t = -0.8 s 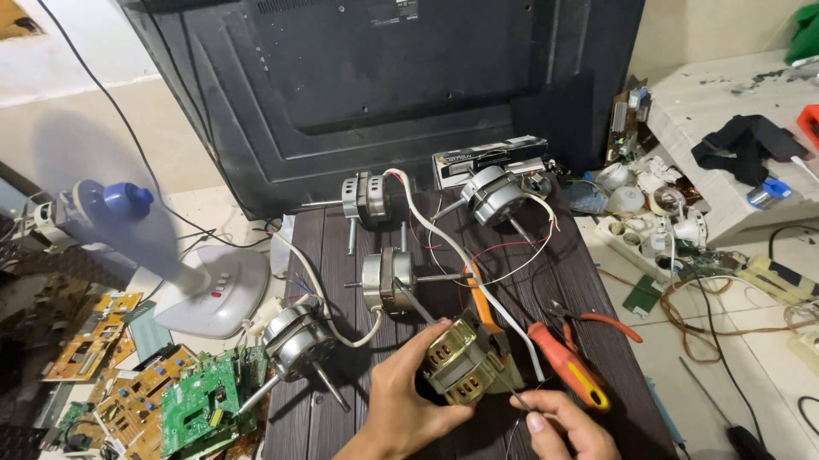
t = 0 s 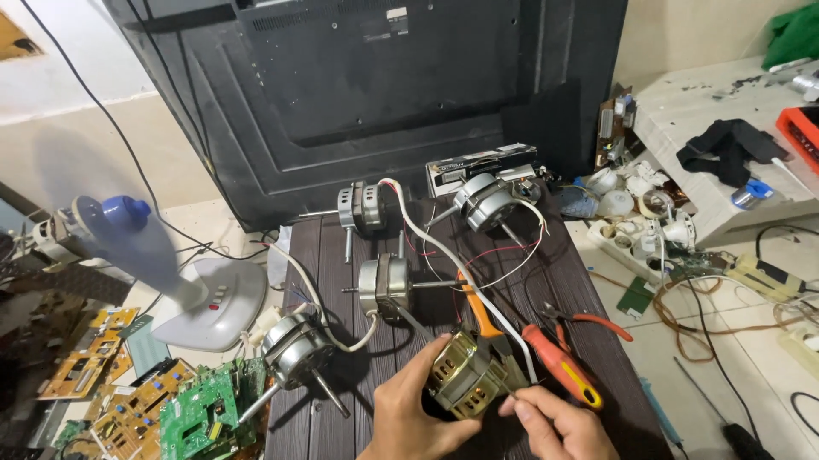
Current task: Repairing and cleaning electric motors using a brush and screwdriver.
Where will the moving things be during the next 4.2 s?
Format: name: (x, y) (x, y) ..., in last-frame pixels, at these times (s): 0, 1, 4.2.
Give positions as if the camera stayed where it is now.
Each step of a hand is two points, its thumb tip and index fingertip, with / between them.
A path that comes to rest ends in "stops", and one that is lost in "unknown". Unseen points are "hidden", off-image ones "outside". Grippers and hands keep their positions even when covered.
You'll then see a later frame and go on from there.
brass-colored electric motor: (465, 376) (420, 395) (442, 379)
left hand: (474, 422)/(447, 336) (467, 435)/(392, 363) (460, 417)/(427, 336)
right hand: (524, 412)/(506, 409) (725, 332)/(724, 311) unknown

